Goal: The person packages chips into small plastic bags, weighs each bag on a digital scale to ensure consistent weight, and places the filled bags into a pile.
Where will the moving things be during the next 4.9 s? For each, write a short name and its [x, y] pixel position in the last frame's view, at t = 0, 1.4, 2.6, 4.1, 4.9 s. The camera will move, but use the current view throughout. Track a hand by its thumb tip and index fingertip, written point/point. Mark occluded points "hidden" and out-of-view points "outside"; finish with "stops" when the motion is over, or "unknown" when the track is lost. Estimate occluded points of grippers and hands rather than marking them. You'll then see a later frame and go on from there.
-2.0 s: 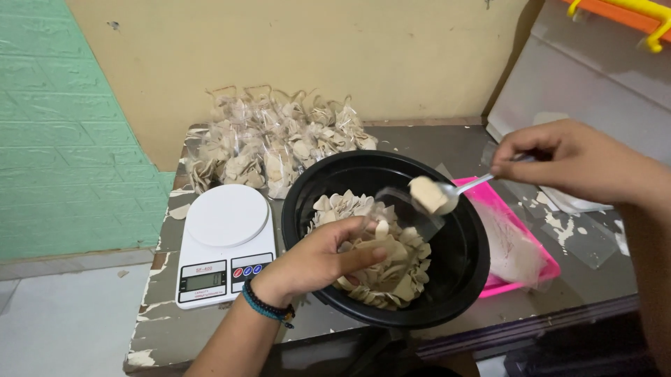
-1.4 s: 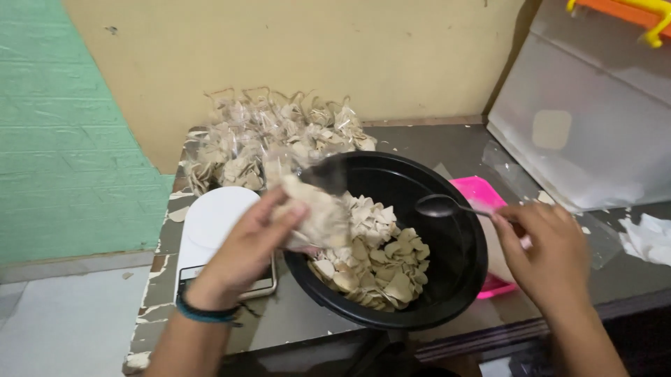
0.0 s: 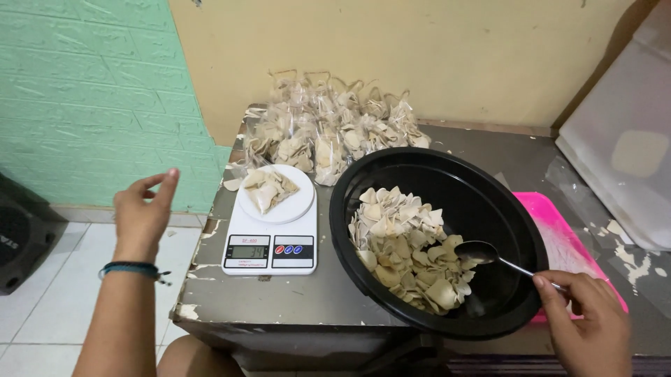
metal spoon: [507, 263] [503, 266] hidden hidden [458, 288]
small clear bag of chips: [267, 188] [273, 181] [413, 141] [421, 137] [421, 137]
left hand: [175, 169]/[169, 179] [257, 169]/[251, 169] [407, 134]/[406, 133] [275, 228]/[273, 221] [259, 242]/[255, 238]
right hand: [541, 283]/[534, 284] [537, 287]/[532, 283] [548, 295]/[539, 294] [454, 286]/[469, 292] [561, 270]/[562, 271]

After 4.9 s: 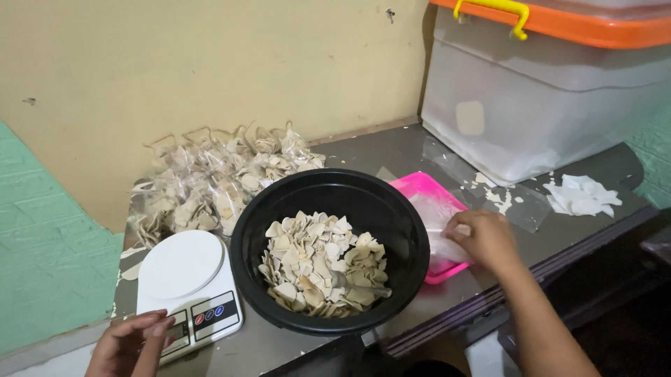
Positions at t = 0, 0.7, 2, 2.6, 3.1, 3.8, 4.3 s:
metal spoon: [359, 286] [359, 286] hidden [364, 252] [347, 249] [374, 246] hidden
small clear bag of chips: [440, 236] [396, 218] [185, 327] [190, 329] [268, 284] [322, 261] [350, 272]
left hand: [164, 325]/[159, 323] [245, 308]/[236, 283] [182, 339]/[153, 327] [192, 334]/[194, 321] [270, 291]/[261, 264] [313, 268]/[309, 252] [365, 321]/[367, 297]
right hand: [446, 233]/[448, 233] [455, 233]/[429, 239] [332, 306]/[366, 288] [392, 244]/[391, 247] [401, 265]/[387, 255] [419, 263]/[406, 254] [408, 268]/[389, 241]

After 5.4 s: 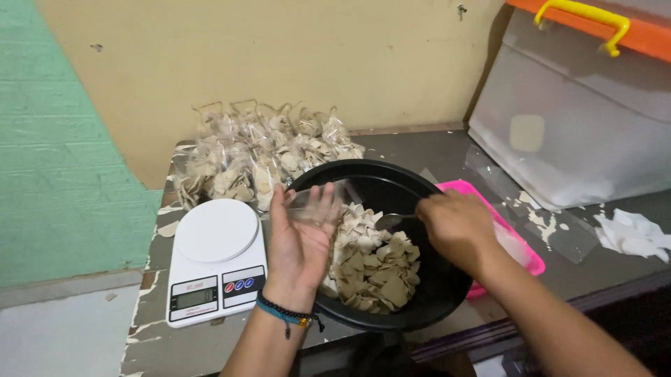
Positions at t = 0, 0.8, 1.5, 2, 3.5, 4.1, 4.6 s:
metal spoon: [404, 217] [383, 252] [403, 221] [366, 187] [377, 263] [425, 206] [389, 171]
small clear bag of chips: [320, 201] [319, 198] [320, 202] [333, 200] [323, 191] [325, 194] [356, 187]
left hand: [275, 185]/[293, 193] [281, 183]/[296, 189] [284, 183]/[295, 189] [308, 179]/[319, 193] [295, 191]/[302, 185] [301, 190]/[297, 187] [361, 203]/[359, 211]
right hand: [419, 214]/[422, 215] [386, 253]/[385, 261] [420, 207]/[416, 220] [376, 179]/[382, 188] [384, 254]/[379, 261] [448, 193]/[437, 205] [406, 157]/[414, 173]

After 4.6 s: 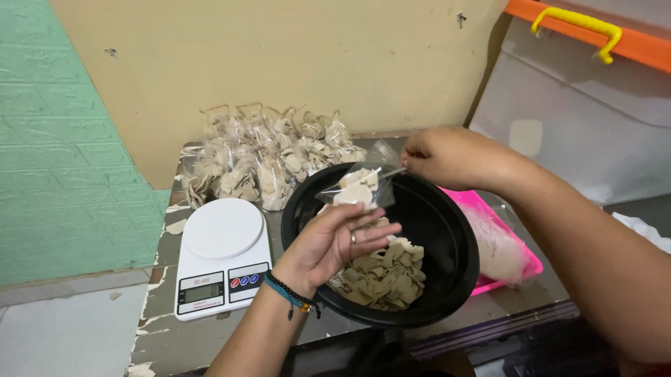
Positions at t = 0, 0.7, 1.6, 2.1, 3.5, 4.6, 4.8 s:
metal spoon: [390, 174] [419, 152] [400, 233] [386, 254] [431, 166] [389, 259] [399, 251]
small clear bag of chips: [359, 188] [371, 193] [344, 187] [352, 186] [386, 211] [357, 200] [357, 199]
left hand: [364, 203]/[361, 211] [359, 197]/[382, 206] [342, 195]/[343, 186] [341, 198]/[336, 182] [382, 229]/[378, 200] [359, 204]/[348, 192] [362, 206]/[346, 193]
right hand: [406, 160]/[414, 175] [464, 153]/[451, 149] [417, 224]/[416, 222] [395, 241]/[386, 247] [468, 162]/[459, 159] [393, 249]/[391, 256] [410, 242]/[406, 246]

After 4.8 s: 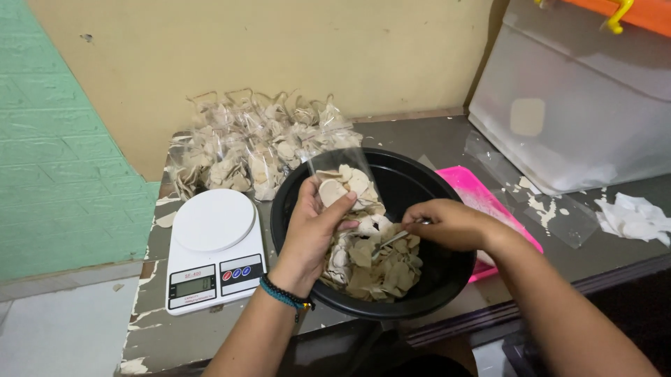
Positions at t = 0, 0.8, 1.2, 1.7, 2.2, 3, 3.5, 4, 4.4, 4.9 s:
metal spoon: [394, 239] [469, 161] [428, 172] [492, 174] [468, 236] [454, 241] [452, 238] [452, 236] [456, 239] [456, 240]
small clear bag of chips: [348, 186] [384, 200] [386, 204] [376, 195] [219, 178] [202, 210] [200, 212] stops
left hand: [353, 194]/[338, 180] [387, 231]/[379, 206] [390, 234]/[385, 214] [373, 208]/[373, 202] [222, 182]/[219, 175] [208, 210]/[175, 208] [142, 225]/[110, 225] [125, 241]/[110, 244] [164, 221]/[150, 251] [166, 215]/[167, 217]
right hand: [405, 229]/[402, 233] [503, 150]/[500, 162] [461, 166]/[462, 168] [532, 193]/[527, 189] [502, 252]/[495, 247] [487, 255]/[481, 252] [486, 254]/[479, 249] [486, 252]/[479, 247] [490, 255]/[485, 249] [487, 255]/[485, 252]

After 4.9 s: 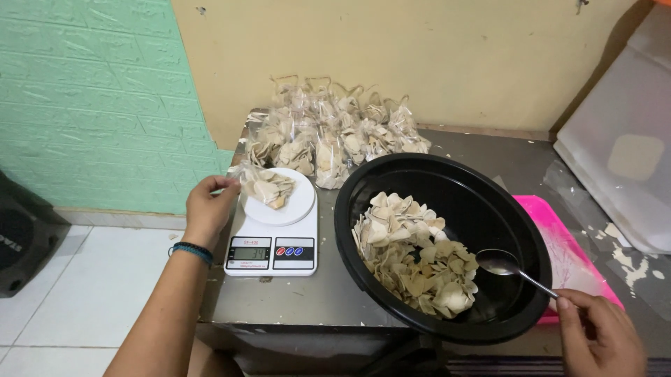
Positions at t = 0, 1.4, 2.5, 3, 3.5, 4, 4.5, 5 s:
metal spoon: [524, 275] [544, 218] [532, 229] [537, 229] [537, 272] [519, 277] stops
small clear bag of chips: [264, 185] [452, 249] [447, 249] [437, 228] [303, 161] [267, 177] [271, 185] [264, 188]
left hand: [236, 184]/[236, 186] [458, 289]/[449, 210] [451, 291]/[454, 218] [453, 253]/[434, 206] [324, 169]/[298, 142] [273, 172]/[257, 158] [266, 174]/[256, 174] [182, 200]/[170, 198]
right hand: [560, 301]/[557, 297] [611, 237]/[599, 226] [579, 222]/[567, 234] [578, 248]/[574, 243] [578, 300]/[572, 293] [555, 305]/[552, 297] stops

